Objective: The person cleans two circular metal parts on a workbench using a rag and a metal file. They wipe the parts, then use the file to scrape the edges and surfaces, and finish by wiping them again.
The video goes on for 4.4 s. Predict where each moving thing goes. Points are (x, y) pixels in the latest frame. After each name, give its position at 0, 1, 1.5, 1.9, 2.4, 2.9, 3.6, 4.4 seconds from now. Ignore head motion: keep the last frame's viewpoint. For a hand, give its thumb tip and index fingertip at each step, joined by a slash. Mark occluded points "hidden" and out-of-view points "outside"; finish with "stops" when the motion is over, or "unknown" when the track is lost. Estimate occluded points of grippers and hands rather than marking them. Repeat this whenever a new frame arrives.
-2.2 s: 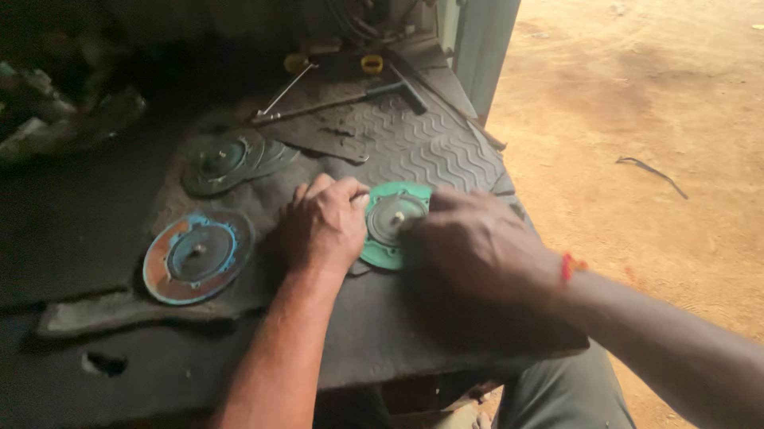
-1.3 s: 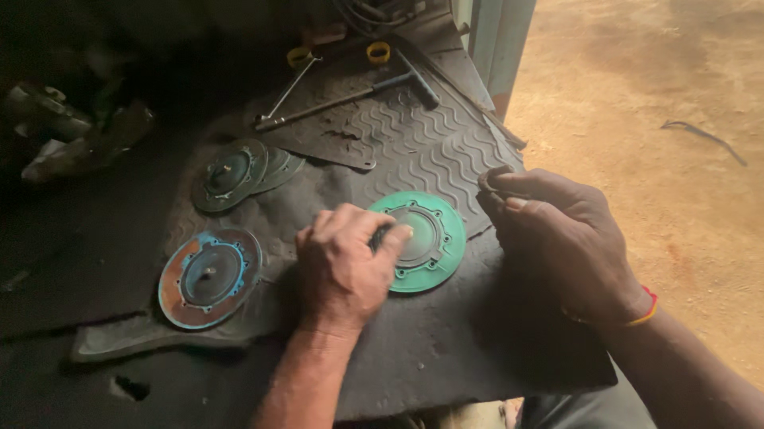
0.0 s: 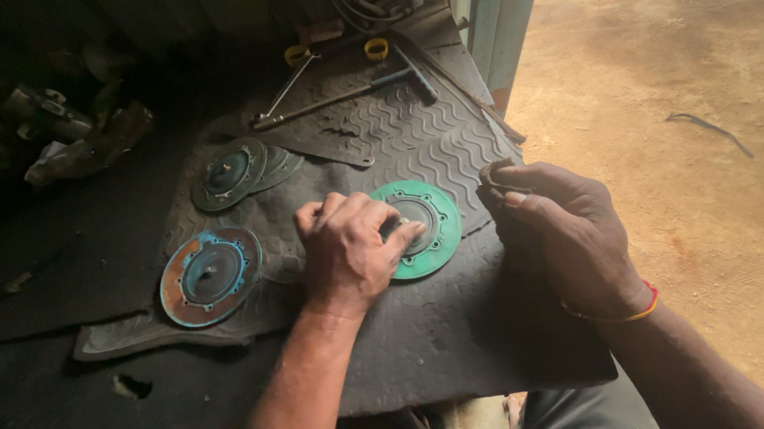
green metal disc: (409, 229) (407, 252) (407, 252) (407, 252) (407, 252) (402, 227) stops
dark dirty rag: (494, 182) (465, 207) (469, 210) (464, 212) (476, 178) (444, 154) (465, 218) (466, 217)
left hand: (417, 228)/(396, 224) (486, 227)/(443, 231) (463, 215)/(435, 212) (449, 217)/(426, 207) (429, 225)/(413, 206) (414, 242)/(378, 202) (419, 250)/(365, 201) (424, 258)/(367, 195)
right hand: (513, 198)/(493, 178) (481, 228)/(465, 207) (482, 231)/(462, 209) (475, 233)/(460, 216) (491, 198)/(472, 171) (452, 174)/(431, 153) (472, 242)/(449, 235) (489, 237)/(458, 228)

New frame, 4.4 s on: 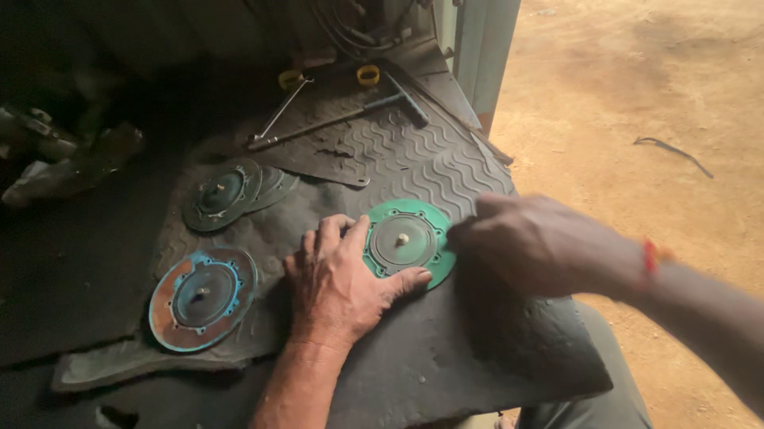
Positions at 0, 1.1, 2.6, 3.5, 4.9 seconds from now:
green metal disc: (403, 244) (261, 189) stops
rusty blue metal disc: (203, 298) (205, 298) (428, 261) stops
dark dirty rag: (463, 236) (476, 245) (623, 209) (264, 273) (227, 292)
long flat metal blade: (318, 172) (318, 172) (318, 172) (327, 170) (685, 376)
left hand: (423, 277)/(365, 214) (236, 287)/(165, 244) (372, 262)/(342, 215) (286, 286)/(267, 253) (442, 362)/(462, 324)
right hand: (486, 255)/(455, 246) (488, 263)/(478, 252) (628, 199)/(611, 180) (347, 185)/(356, 173) (727, 364)/(708, 331)

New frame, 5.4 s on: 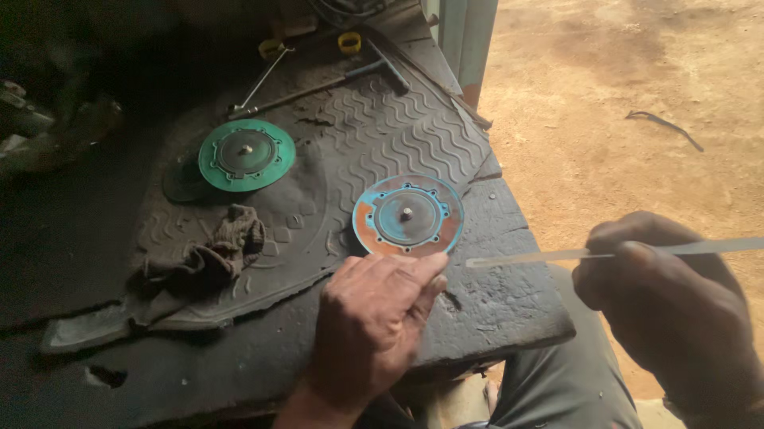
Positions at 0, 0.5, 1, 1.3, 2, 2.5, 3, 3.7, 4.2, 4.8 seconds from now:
long flat metal blade: (657, 249) (624, 270) (654, 285) (651, 289) (668, 281) (562, 295) (563, 291) (561, 323) (552, 311) (547, 326)
left hand: (447, 285)/(441, 256) (496, 303)/(487, 291) (411, 215)/(403, 196) (409, 200)/(399, 198) (426, 211)/(413, 186) (440, 283)/(405, 162) (442, 274)/(392, 161) (442, 265)/(393, 163) stops
right hand: (624, 267)/(603, 261) (568, 299)/(545, 279) (543, 283)/(536, 266) (537, 283)/(537, 264) (552, 272)/(548, 252) (500, 263)/(492, 246) (495, 253)/(482, 238) (492, 244)/(481, 239) (482, 244)/(468, 232) (491, 252)/(476, 239)

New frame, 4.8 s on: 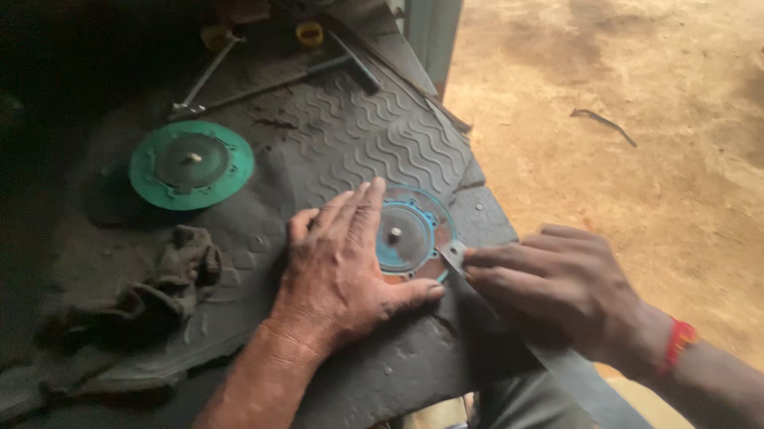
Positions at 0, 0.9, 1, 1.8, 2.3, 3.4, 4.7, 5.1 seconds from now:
long flat metal blade: (573, 369) (603, 335) (606, 333) (597, 302) (586, 289) (594, 280) (601, 353) (605, 330)
right hand: (492, 278)/(475, 264) (490, 254)/(483, 247) (477, 249)/(471, 244) (480, 239)/(471, 234) (480, 235)/(468, 228) (460, 222)/(448, 220) (483, 270)/(470, 261) (490, 268)/(477, 259)

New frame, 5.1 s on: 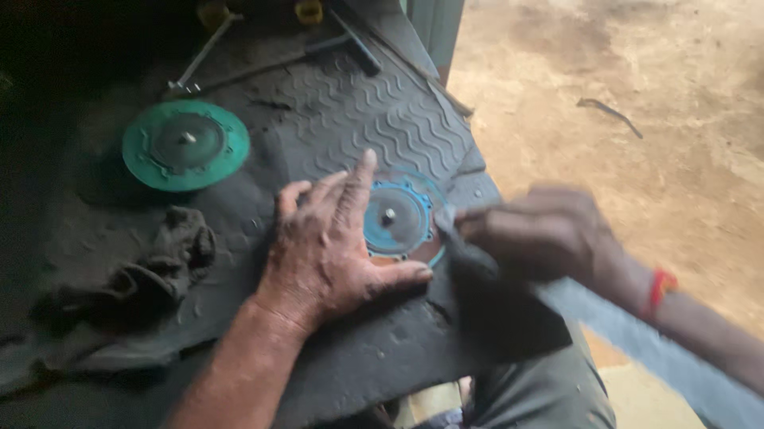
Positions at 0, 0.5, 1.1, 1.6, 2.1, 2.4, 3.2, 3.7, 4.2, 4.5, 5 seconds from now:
rusty blue metal disc: (392, 219) (391, 217) (395, 214) (391, 211) (387, 202) stops
long flat metal blade: (603, 322) (603, 333) (586, 364) (580, 367) (578, 293) (617, 256) (617, 232) (619, 222) (617, 228) (619, 204) (626, 236)
left hand: (425, 283)/(365, 152) (431, 278)/(361, 153) (400, 287)/(348, 157) (407, 285)/(345, 149) (415, 270)/(340, 142) (417, 264)/(340, 143) (412, 265)/(342, 142) (415, 263)/(344, 145) (415, 260)/(344, 145) (413, 260)/(343, 143) (410, 263)/(340, 139)
right hand: (489, 258)/(477, 249) (494, 266)/(483, 259) (481, 293)/(467, 283) (484, 290)/(470, 276) (469, 253)/(458, 238) (468, 237)/(451, 219) (463, 224)/(448, 209) (464, 223)/(445, 207) (460, 218)/(445, 204) (462, 218)/(445, 207) (471, 225)/(452, 210)

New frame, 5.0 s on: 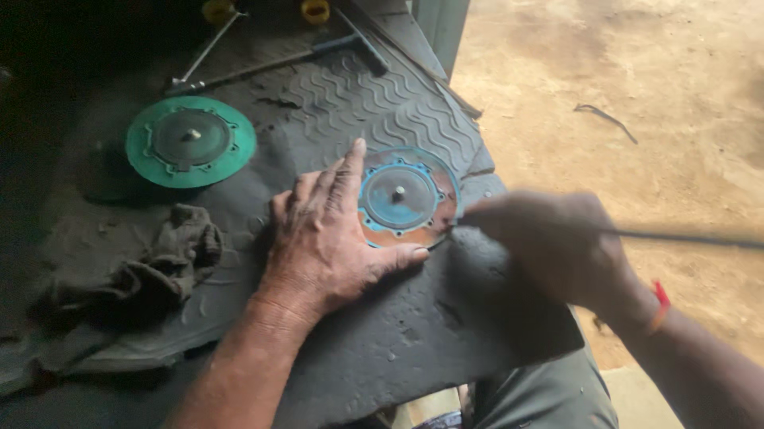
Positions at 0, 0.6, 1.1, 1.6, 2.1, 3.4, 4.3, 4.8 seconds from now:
rusty blue metal disc: (400, 197) (405, 198) (410, 204) (405, 202) (402, 206) (407, 249) stops
long flat metal blade: (645, 235) (712, 241) (757, 259) (734, 182) (689, 171) (659, 265) (668, 275) (660, 272)
left hand: (420, 260)/(351, 133) (412, 226)/(349, 141) (378, 161)/(374, 141) (394, 157)/(400, 143) (394, 164)/(393, 138) (389, 208)/(385, 184) (384, 212)/(379, 194) (390, 210)/(379, 193)
right hand: (485, 222)/(466, 207) (625, 201)/(617, 183) (719, 230)/(707, 195) (727, 178)/(683, 181) (583, 205)/(560, 204) (572, 254)/(550, 208) (500, 254)/(467, 230) (502, 253)/(466, 223)

